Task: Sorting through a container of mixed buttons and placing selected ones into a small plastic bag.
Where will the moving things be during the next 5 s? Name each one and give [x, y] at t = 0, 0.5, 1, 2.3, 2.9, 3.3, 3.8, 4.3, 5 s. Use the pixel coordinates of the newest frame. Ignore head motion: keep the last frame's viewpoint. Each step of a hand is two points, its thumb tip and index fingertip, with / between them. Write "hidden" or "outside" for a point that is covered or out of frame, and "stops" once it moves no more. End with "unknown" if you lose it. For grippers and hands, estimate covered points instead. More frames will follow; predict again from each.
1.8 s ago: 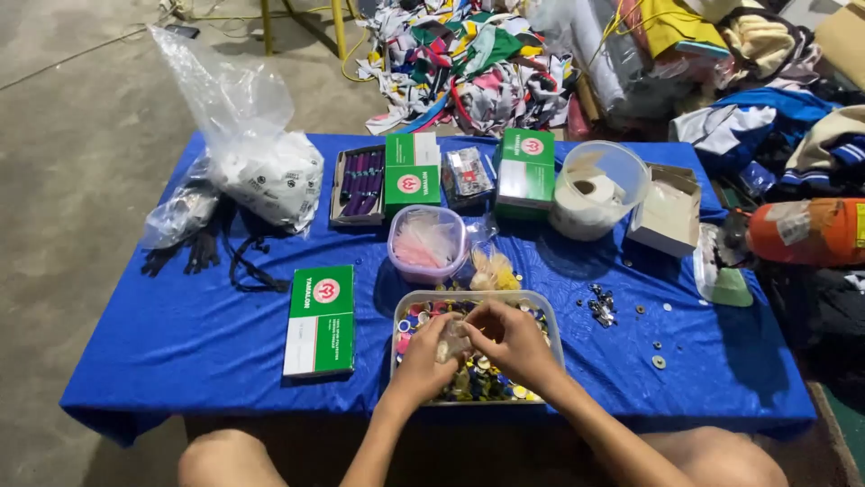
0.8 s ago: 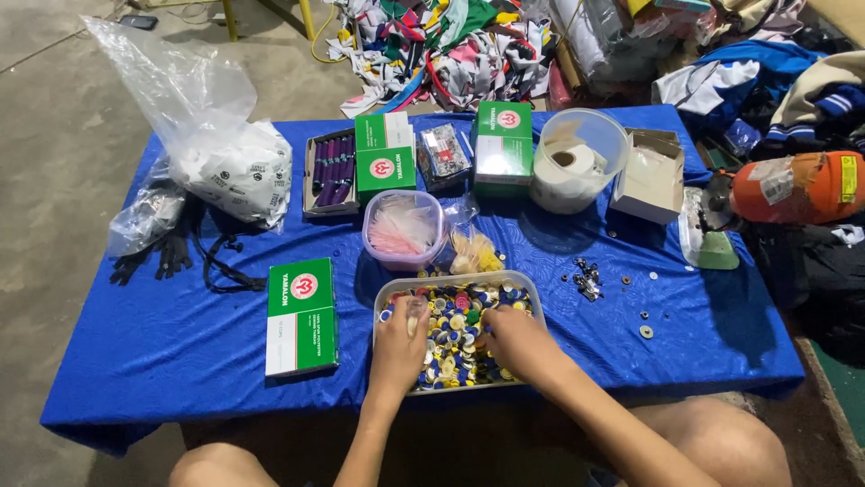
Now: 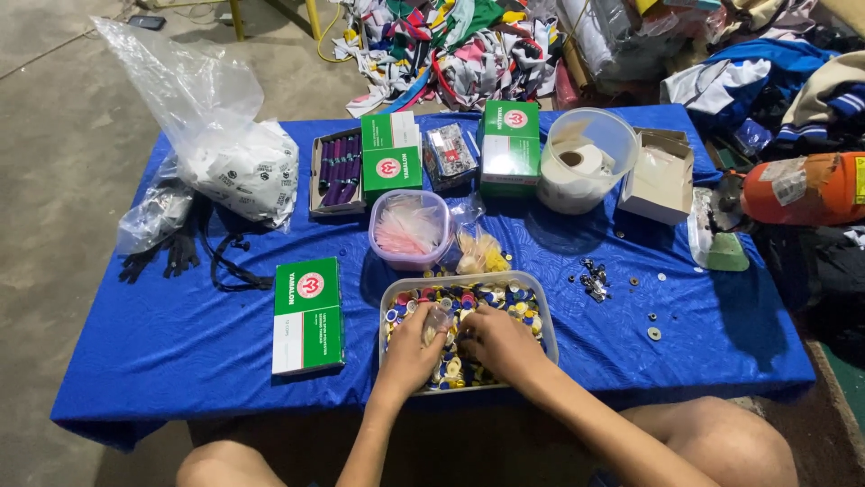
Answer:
small clear plastic bag: [437, 322] [443, 337] [443, 341] [439, 336] [437, 336] [437, 335] [436, 331] [441, 335] [416, 317]
left hand: [447, 334]/[446, 311] [454, 356]/[453, 326] [448, 353]/[457, 332] [457, 338]/[462, 331] [457, 336]/[462, 329] [455, 332]/[459, 327] [452, 330]/[457, 326] [450, 352]/[461, 321] [443, 308]/[431, 306]
right hand: [467, 344]/[464, 334] [478, 343]/[473, 334] [483, 350]/[480, 345] [472, 343]/[469, 326] [467, 341]/[465, 327] [470, 336]/[468, 327] [457, 337]/[458, 325] [452, 324]/[454, 321] [494, 331]/[493, 321]

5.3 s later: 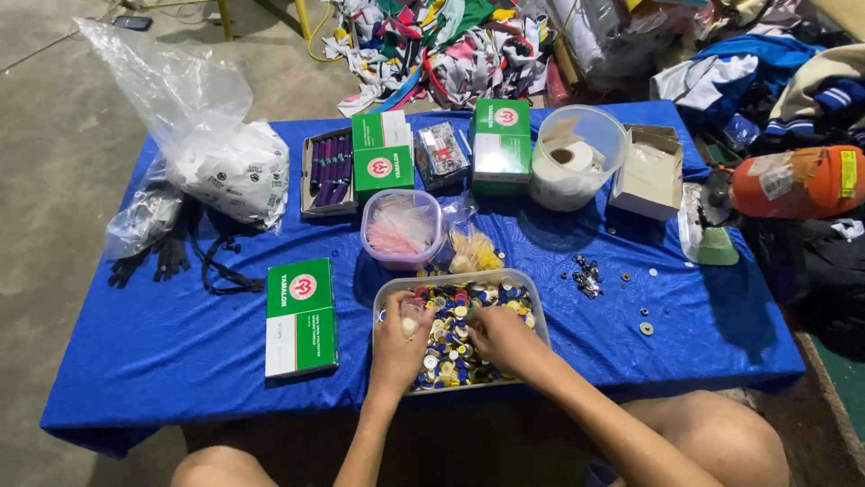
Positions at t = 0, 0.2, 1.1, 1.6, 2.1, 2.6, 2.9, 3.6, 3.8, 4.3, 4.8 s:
small clear plastic bag: [411, 318] [413, 320] [416, 323] [433, 344] [426, 323] [407, 323] [421, 340] [426, 342] [429, 342] [427, 343] [419, 339]
left hand: [437, 310]/[419, 297] [444, 316]/[417, 299] [434, 319]/[432, 306] [435, 362]/[428, 334] [434, 315]/[441, 304] [415, 321]/[427, 305] [427, 345]/[422, 329] [442, 337]/[444, 319] [443, 341]/[441, 322] [454, 341]/[441, 341] [427, 336]/[436, 336]
right hand: [470, 331]/[468, 327] [467, 338]/[469, 328] [490, 332]/[490, 331] [488, 336]/[486, 345] [468, 317]/[470, 318] [454, 349]/[448, 352] [455, 352]/[449, 351] [448, 328]/[447, 322] [452, 328]/[450, 321] [444, 336]/[447, 333] [427, 345]/[423, 342]

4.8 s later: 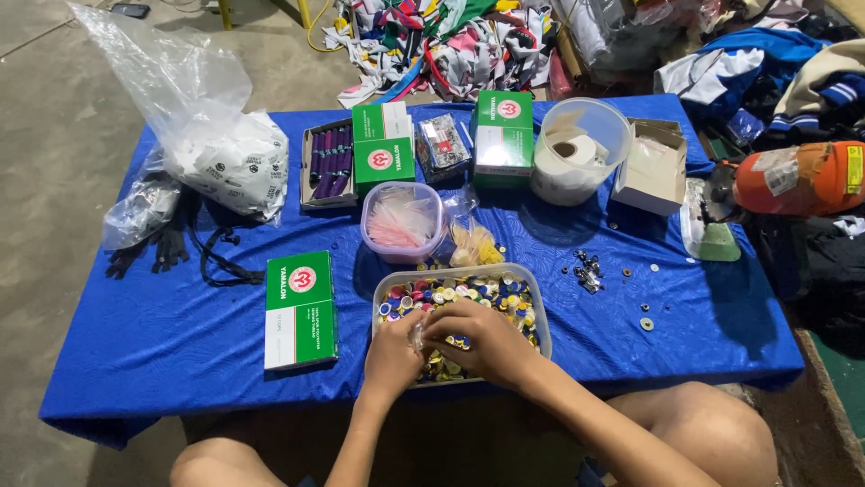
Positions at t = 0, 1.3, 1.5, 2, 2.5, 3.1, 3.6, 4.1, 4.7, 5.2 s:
left hand: [428, 331]/[436, 331] [433, 347]/[437, 323] [427, 344]/[435, 326] [436, 353]/[428, 335] [431, 325]/[429, 323] [427, 313]/[423, 312] [435, 319]/[434, 316] [435, 322]/[438, 316] [432, 331]/[438, 326] [439, 334]/[451, 320]
right hand: [427, 340]/[423, 337] [475, 326]/[482, 333] [466, 337]/[459, 332] [456, 354]/[454, 349] [447, 368]/[447, 366] [439, 363]/[437, 364] [449, 336]/[449, 330] [437, 334]/[439, 325] [437, 324]/[439, 321] [445, 318]/[436, 327]

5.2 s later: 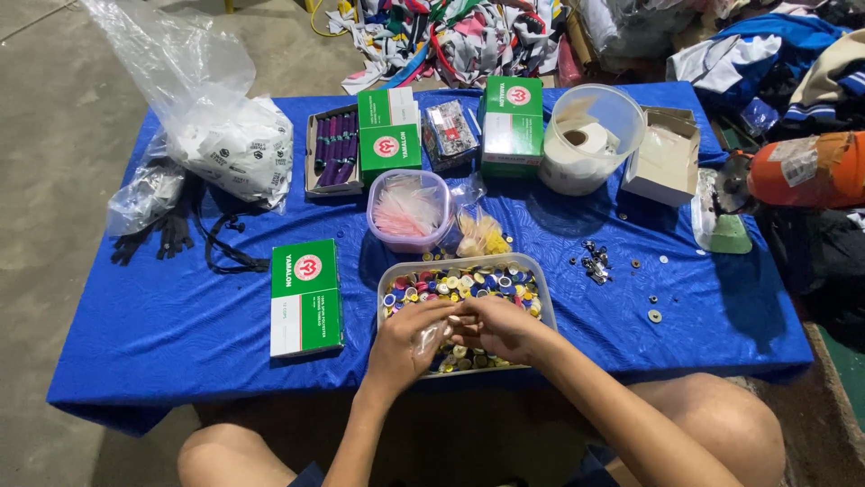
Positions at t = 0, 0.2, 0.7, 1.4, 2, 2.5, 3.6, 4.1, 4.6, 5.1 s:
small clear plastic bag: [430, 338] [425, 333] [438, 334] [439, 337] [420, 322] [426, 309] [439, 318] [435, 315] [437, 307] [441, 301]
cream-white buttons: hidden [455, 327] [476, 315] hidden hidden [485, 280] hidden hidden hidden hidden
left hand: [447, 323]/[459, 310] [436, 319]/[451, 296] [443, 342]/[446, 323] [447, 354]/[453, 329] [449, 314]/[449, 309] [458, 309]/[446, 290] [456, 332]/[450, 294] [451, 327]/[441, 287] [453, 329]/[437, 269] [452, 325]/[444, 291]
right hand: [453, 307]/[444, 316] [455, 304]/[445, 310] [469, 275]/[461, 293] [460, 286]/[465, 304] [460, 296]/[449, 309] [488, 270]/[469, 264] [457, 317]/[444, 292] [448, 320]/[436, 282] [452, 307]/[453, 305] [452, 307]/[459, 303]

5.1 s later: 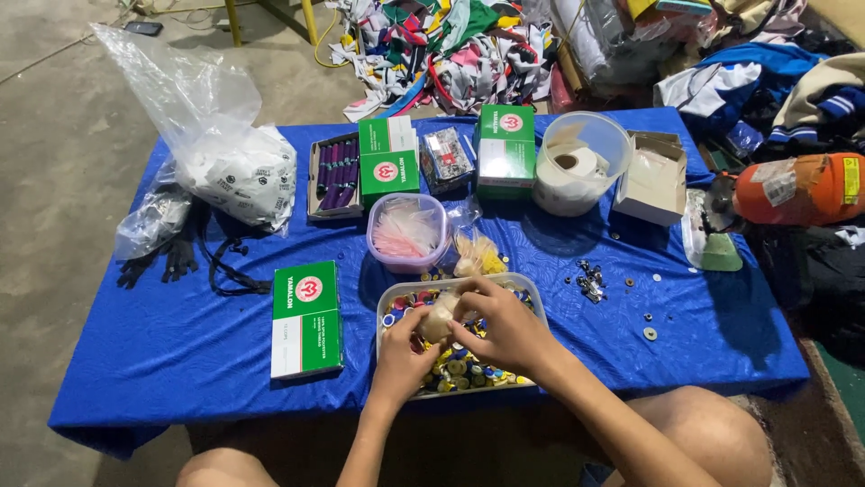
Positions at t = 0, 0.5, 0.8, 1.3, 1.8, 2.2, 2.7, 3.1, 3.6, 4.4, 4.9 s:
small clear plastic bag: [438, 321] [426, 318] [418, 314] [423, 317] [423, 315] [427, 328] [422, 324] [427, 322] [442, 329] stops
left hand: [449, 344]/[441, 311] [442, 323]/[431, 322] [425, 320]/[424, 309] [435, 325]/[429, 316] [435, 326]/[429, 320] [444, 335]/[426, 326] [433, 337]/[427, 307] [433, 335]/[430, 313] [440, 344]/[445, 323] stops
right hand: [448, 326]/[455, 323] [446, 308]/[444, 301] [483, 309]/[481, 286] [467, 323]/[461, 329] [457, 315]/[455, 310] [467, 316]/[469, 313] [453, 317]/[462, 307] [453, 301]/[461, 302] [488, 290]/[475, 293] [471, 277]/[468, 288] [463, 319]/[461, 311]

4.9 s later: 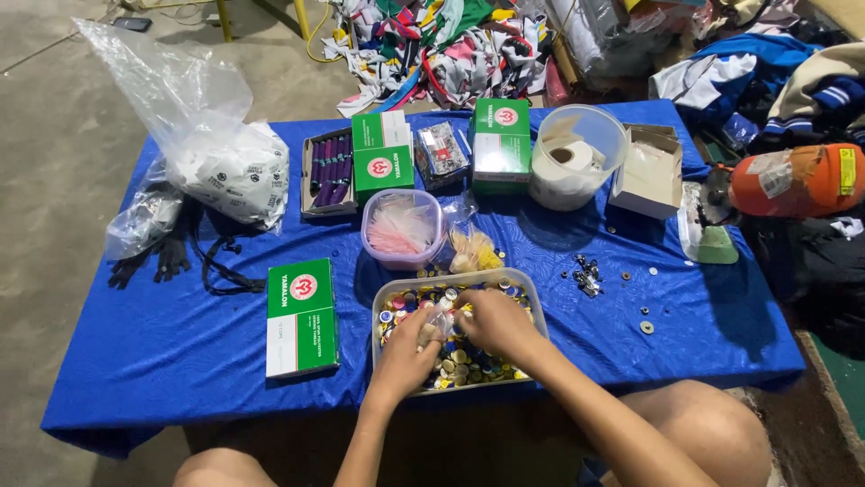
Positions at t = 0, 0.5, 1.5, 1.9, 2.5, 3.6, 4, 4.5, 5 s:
small clear plastic bag: [435, 327] [428, 326] [427, 329] [424, 328] [414, 318] [417, 321] [416, 321] [423, 324] [414, 316]
left hand: [437, 340]/[441, 312] [442, 341]/[437, 306] [441, 341]/[432, 308] [436, 337]/[427, 303] [428, 307]/[420, 296] [433, 324]/[421, 308] [436, 318]/[426, 302] [444, 328]/[432, 304] [426, 313]/[423, 294]
right hand: [459, 315]/[456, 307] [446, 298]/[445, 298] [445, 320]/[436, 306] [442, 321]/[427, 308] [503, 325]/[492, 323] [440, 313]/[436, 304] [448, 308]/[447, 292] [447, 306]/[444, 283] [452, 293]/[448, 284]

